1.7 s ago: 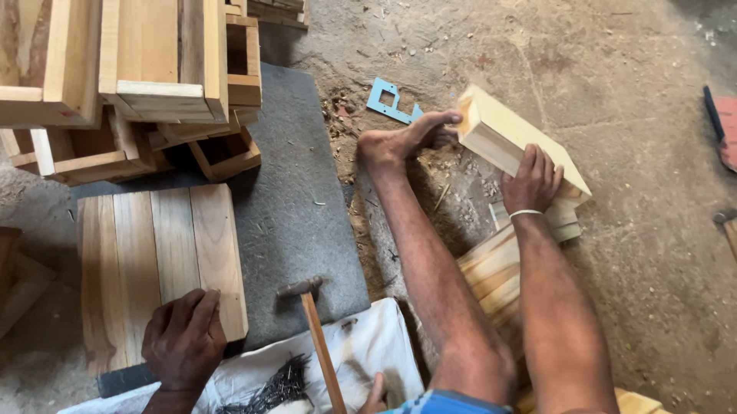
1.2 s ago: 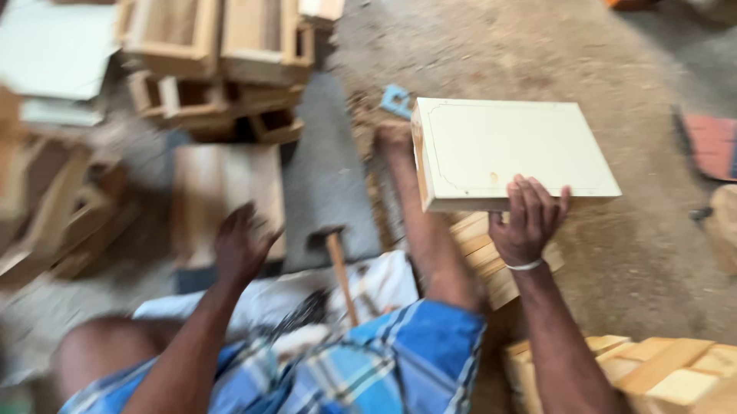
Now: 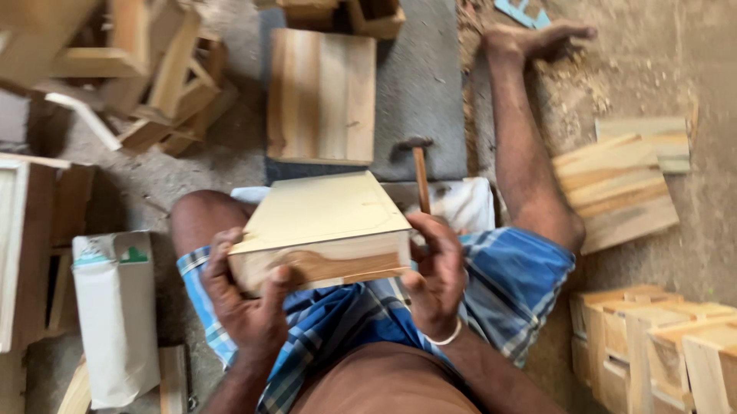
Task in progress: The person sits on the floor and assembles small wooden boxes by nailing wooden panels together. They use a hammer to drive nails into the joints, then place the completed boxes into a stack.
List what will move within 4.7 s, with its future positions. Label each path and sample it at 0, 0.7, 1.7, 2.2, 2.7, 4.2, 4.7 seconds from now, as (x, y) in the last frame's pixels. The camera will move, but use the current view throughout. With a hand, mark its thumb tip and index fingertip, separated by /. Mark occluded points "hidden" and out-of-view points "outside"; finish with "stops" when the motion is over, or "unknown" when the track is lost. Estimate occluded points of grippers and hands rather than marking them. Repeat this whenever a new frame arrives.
wooden box with cream panel: (322, 230) (324, 227) (339, 250) (387, 225) (465, 193) (556, 148) outside
left hand: (281, 268)/(232, 244) (261, 297)/(213, 266) (348, 348)/(316, 324) (349, 282)/(321, 238) (393, 245)/(383, 197) (419, 135)/(403, 117) (414, 143)/(407, 131)
right hand: (411, 276)/(429, 219) (383, 291)/(406, 243) (406, 257)/(391, 235) (443, 252)/(446, 225) (488, 268)/(497, 224) (562, 223)/(560, 206) outside

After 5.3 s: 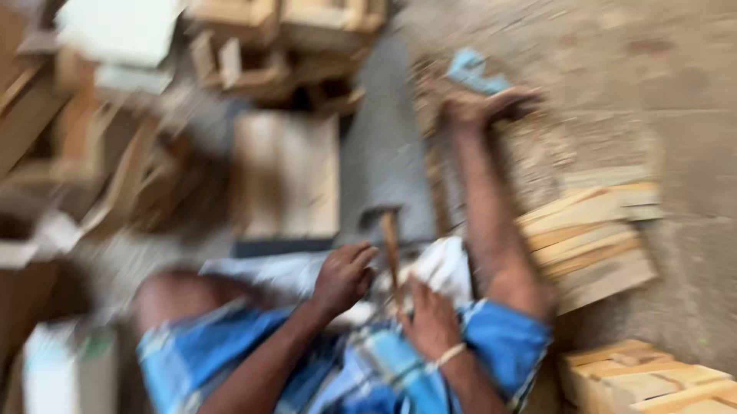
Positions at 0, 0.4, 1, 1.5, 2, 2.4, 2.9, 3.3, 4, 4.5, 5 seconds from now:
hammer with wooden handle: (390, 253) (394, 240) (400, 242) (401, 263) (394, 262) (365, 256) (365, 251) (386, 261) (413, 230) (378, 256) (392, 270)
wooden box with striped slat panel: (287, 176) (287, 176) (287, 176) (287, 176) (287, 176) (287, 176) (287, 176) (287, 176) (286, 183) (273, 184) (273, 184)
left hand: (370, 267)/(372, 248) (349, 282)/(354, 275) (329, 194)/(324, 182) (314, 225)/(309, 211) (322, 226)/(319, 209) (326, 225)/(319, 209) (301, 239)/(307, 205) (303, 243)/(313, 206) (279, 239)/(268, 217) (356, 294)/(359, 281) (350, 289)/(348, 282)
right hand: (397, 309)/(411, 272) (399, 274)/(400, 257) (398, 263)/(400, 254) (406, 284)/(400, 276) (400, 286)/(399, 298) (386, 288)/(396, 267) (390, 296)/(402, 281) (403, 307)/(414, 295) (415, 269)/(423, 261) (388, 287)/(392, 293) (391, 294)/(395, 304)

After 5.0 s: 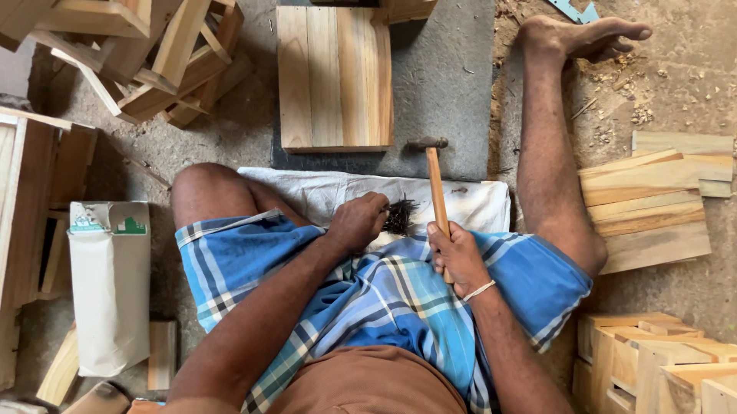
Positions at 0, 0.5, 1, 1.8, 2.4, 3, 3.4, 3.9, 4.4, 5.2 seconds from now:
hammer with wooden handle: (439, 201) (435, 203) (442, 154) (581, 150) (461, 186) (451, 204) (451, 177) (654, 277) (555, 199) (506, 181)
left hand: (385, 217)/(384, 211) (382, 113)/(384, 93) (381, 121)/(380, 108) (366, 153)/(373, 104) (392, 225)/(398, 217) (362, 138)/(368, 120) (368, 139)/(371, 123) (360, 155)/(361, 111) (353, 152)/(348, 109) (349, 145)/(350, 108)
right hand: (429, 228)/(431, 239) (432, 228)/(423, 229) (446, 205)/(460, 206) (487, 201)/(490, 196) (448, 231)/(446, 231) (440, 225)/(442, 236) (447, 227)/(452, 225) (575, 270)/(575, 244) (472, 244)/(480, 242) (459, 235)/(467, 227)

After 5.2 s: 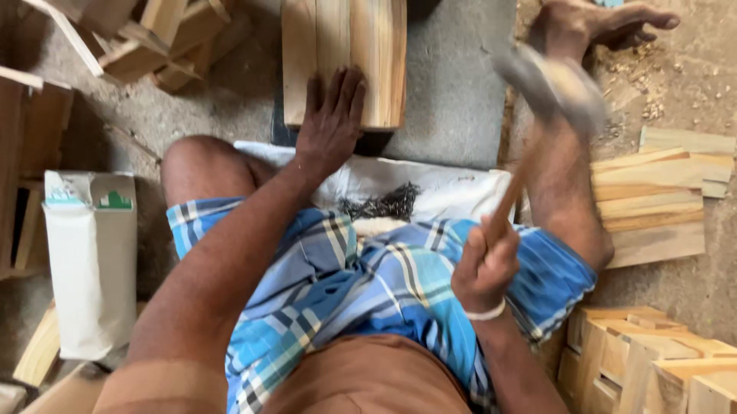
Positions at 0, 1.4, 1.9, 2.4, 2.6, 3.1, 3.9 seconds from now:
hammer with wooden handle: (521, 173) (417, 163) (392, 144) (384, 147) (515, 187) (475, 155) (447, 171)
left hand: (354, 123)/(358, 83) (309, 109)/(312, 86) (314, 111)/(311, 95) (303, 108)/(269, 86) (301, 111)/(272, 93) (386, 197)/(392, 188) (341, 151)/(338, 135)
right hand: (468, 225)/(475, 217) (421, 214)/(417, 217) (407, 191)/(419, 195) (400, 201)/(412, 194) (424, 212)/(426, 208) (459, 214)/(455, 214) (437, 217)/(436, 222)

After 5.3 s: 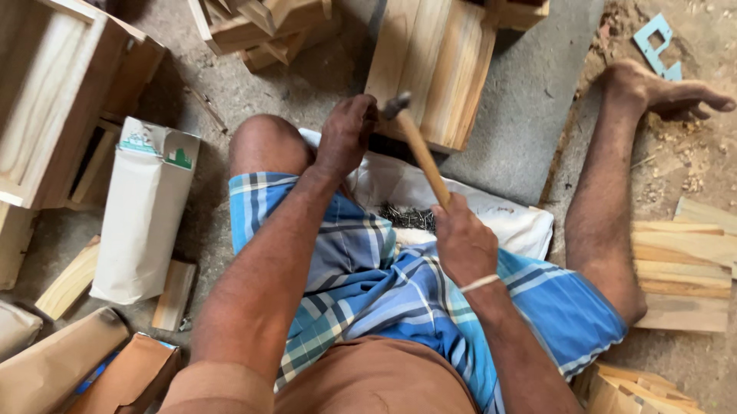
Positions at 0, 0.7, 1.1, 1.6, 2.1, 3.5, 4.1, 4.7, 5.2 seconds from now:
hammer with wooden handle: (425, 163) (417, 169) (519, 208) (510, 197) (502, 197) (435, 188) (551, 233) (503, 206) (485, 198)
left hand: (371, 120)/(373, 102) (370, 120)/(375, 104) (407, 214)/(417, 198) (422, 223)/(425, 221) (404, 177)/(409, 175) (377, 121)/(385, 88) (425, 224)/(427, 221) (389, 130)/(393, 125) (417, 144)/(418, 138)
right hand: (438, 205)/(452, 200) (430, 214)/(445, 211) (449, 218)/(451, 215) (483, 242)/(478, 241) (473, 235)/(470, 242) (446, 231)/(462, 227) (488, 253)/(491, 239) (483, 248)/(475, 261) (474, 250)/(475, 254)

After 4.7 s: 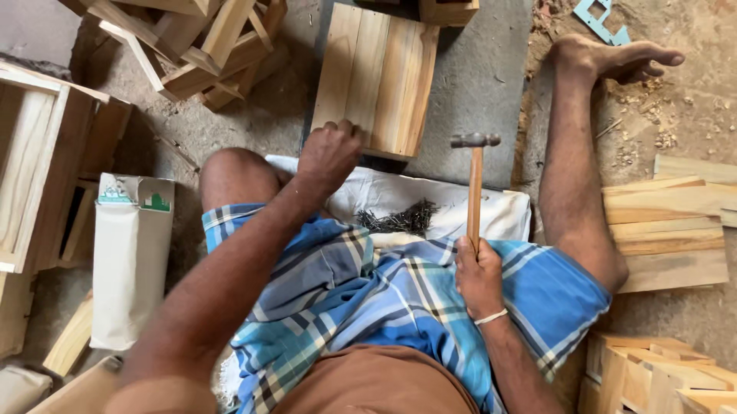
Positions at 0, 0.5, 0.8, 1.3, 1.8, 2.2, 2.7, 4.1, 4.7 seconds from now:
hammer with wooden handle: (474, 195) (453, 191) (437, 182) (452, 168) (490, 192) (445, 209) (469, 212) (470, 194) (662, 293)
wooden box with striped slat panel: (375, 82) (375, 82) (375, 82) (375, 82) (375, 79) (372, 96) (360, 89) stops
left hand: (352, 142)/(355, 137) (381, 150)/(380, 145) (382, 151)/(382, 142) (358, 156)/(369, 119) (413, 149)/(398, 100) (338, 167)/(370, 137) (392, 224)/(401, 216) (385, 143)/(388, 123) (379, 163)/(372, 105)
right hand: (463, 239)/(458, 254) (450, 243)/(455, 247) (456, 236)/(461, 241) (461, 227)/(470, 225) (476, 238)/(479, 242) (442, 240)/(441, 253) (453, 237)/(451, 248) (466, 233)/(459, 240) (571, 271)/(550, 265)

